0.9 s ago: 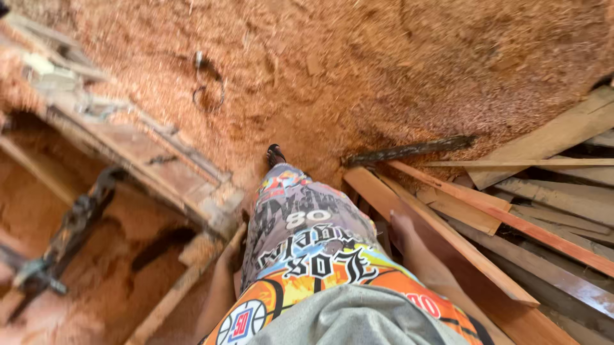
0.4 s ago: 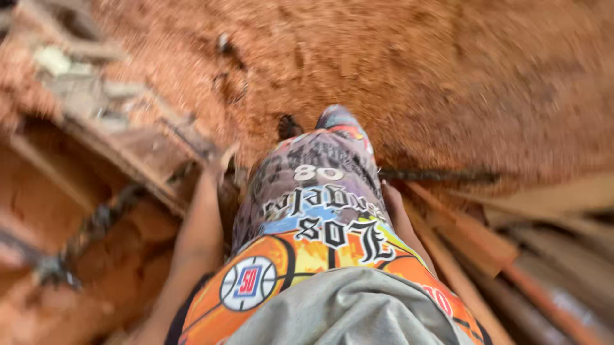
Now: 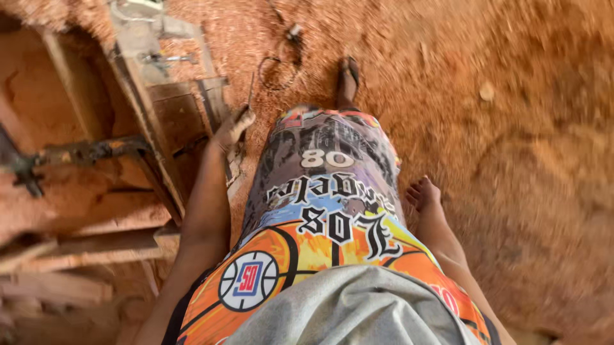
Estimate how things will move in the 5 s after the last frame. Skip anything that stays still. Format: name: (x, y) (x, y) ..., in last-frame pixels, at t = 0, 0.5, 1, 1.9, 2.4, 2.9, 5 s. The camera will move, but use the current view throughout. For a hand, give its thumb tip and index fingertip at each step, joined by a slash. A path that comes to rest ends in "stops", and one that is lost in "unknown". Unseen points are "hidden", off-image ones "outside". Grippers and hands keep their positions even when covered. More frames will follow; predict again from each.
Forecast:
circular saw blade: (248, 117) (256, 159) (240, 130) outside outside (430, 20) (434, 21)
angle grinder with black cord: (294, 36) (294, 36) (294, 36) (294, 36) (294, 36) hidden (279, 32)
left hand: (262, 108)/(253, 94) (255, 132)/(267, 148) (234, 109)/(246, 116) outside (292, 30)/(292, 39) unknown
right hand: (425, 168)/(418, 173) (426, 40)/(420, 50) (408, 25)/(413, 36) outside outside outside (430, 0)/(423, 17)

